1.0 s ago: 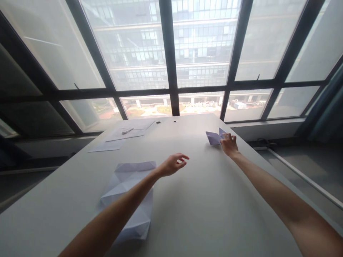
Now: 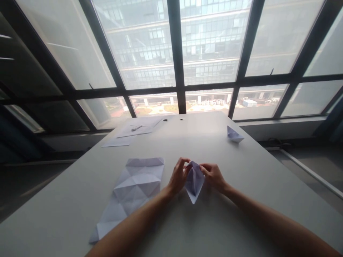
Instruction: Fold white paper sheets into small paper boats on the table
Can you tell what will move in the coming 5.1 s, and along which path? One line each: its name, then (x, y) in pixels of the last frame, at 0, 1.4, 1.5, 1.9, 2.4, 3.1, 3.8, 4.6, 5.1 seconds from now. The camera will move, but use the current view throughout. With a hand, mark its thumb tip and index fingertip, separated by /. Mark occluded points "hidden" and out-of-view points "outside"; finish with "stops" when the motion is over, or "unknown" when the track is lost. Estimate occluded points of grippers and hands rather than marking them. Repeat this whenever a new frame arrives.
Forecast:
white paper boat (creased sheet): (195, 181) (199, 183) (198, 182) (201, 186) (198, 192) (202, 180) (198, 173) (176, 168) (112, 209)
left hand: (191, 166)/(191, 163) (184, 162)/(184, 165) (183, 160)/(184, 162) (194, 169)/(187, 153) (195, 171)/(191, 156) (187, 162)/(186, 155) (184, 161)/(178, 152) (157, 167)/(159, 158) (100, 229)/(107, 215)
right hand: (199, 167)/(194, 168) (206, 165)/(205, 166) (207, 164)/(206, 164) (205, 167)/(204, 165) (204, 167)/(204, 170) (215, 159)/(216, 165) (217, 158)/(222, 150) (210, 145)/(211, 142) (154, 159)/(154, 157)

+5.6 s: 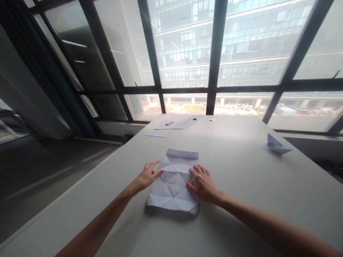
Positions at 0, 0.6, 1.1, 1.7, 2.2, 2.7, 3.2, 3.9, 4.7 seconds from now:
white paper boat (creased sheet): (175, 183) (170, 188) (163, 182) stops
white paper boat (creased sheet): (278, 146) (278, 146) (278, 146) (278, 143) (228, 163) (235, 180) (225, 185) (227, 181) (230, 184)
left hand: (161, 171)/(159, 163) (181, 161)/(182, 154) (220, 149)/(222, 151) (212, 156)/(215, 157) (221, 162)/(220, 157) (229, 171)/(233, 167) (232, 173)/(230, 173) (214, 157)/(215, 160) (226, 168)/(224, 156)
right hand: (188, 184)/(189, 170) (182, 192)/(184, 174) (218, 190)/(217, 176) (284, 148)/(280, 148) (234, 178)/(232, 176) (239, 169)/(233, 162) (232, 179)/(225, 172) (241, 169)/(238, 175) (237, 170)/(237, 171)

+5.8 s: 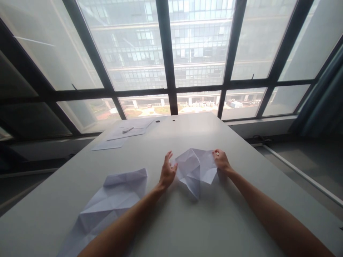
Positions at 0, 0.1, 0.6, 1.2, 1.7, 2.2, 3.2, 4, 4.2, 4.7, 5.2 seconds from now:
white paper boat (creased sheet): (195, 169) (195, 171) (197, 179) (195, 174) (195, 172) (199, 178) (194, 177) (192, 171) stops
left hand: (177, 162)/(173, 151) (178, 164)/(178, 155) (194, 191)/(198, 180) (194, 188)/(196, 172) (194, 187)/(195, 168) (193, 186)/(197, 180) (195, 187)/(194, 167) (192, 182)/(191, 164) stops
right hand: (212, 151)/(212, 155) (211, 152)/(211, 155) (206, 172)/(202, 156) (204, 183)/(205, 181) (216, 171)/(205, 160) (202, 167)/(203, 163) (201, 162)/(202, 153) (194, 174)/(195, 163) (196, 171)/(196, 161) (196, 171)/(196, 159) (198, 170)/(195, 157)

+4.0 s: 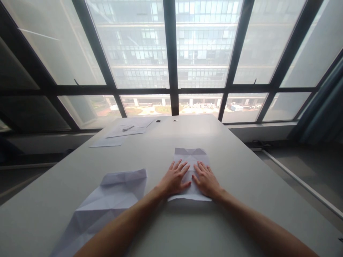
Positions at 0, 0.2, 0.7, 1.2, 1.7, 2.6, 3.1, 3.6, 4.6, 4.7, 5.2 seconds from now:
left hand: (190, 184)/(191, 166) (191, 185)/(191, 168) (192, 186)/(189, 166) (192, 185)/(190, 166) (191, 182)/(189, 165) (189, 175)/(191, 164) unknown
right hand: (193, 176)/(194, 165) (195, 173)/(195, 163) (195, 173)/(196, 161) (197, 173)/(195, 159) (199, 171)/(200, 161) (200, 172)/(193, 162) (206, 164)/(207, 157) (194, 178)/(191, 165) (198, 173)/(197, 163) (200, 170)/(199, 162) (204, 164)/(204, 156)

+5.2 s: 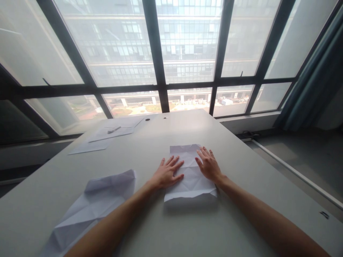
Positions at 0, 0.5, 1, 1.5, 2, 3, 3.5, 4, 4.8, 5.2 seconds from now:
right hand: (196, 159)/(196, 151) (194, 164)/(194, 157) (189, 171)/(185, 162) (196, 163)/(197, 156) (191, 169)/(187, 160) (186, 173)/(185, 160) (192, 166)/(194, 156) stops

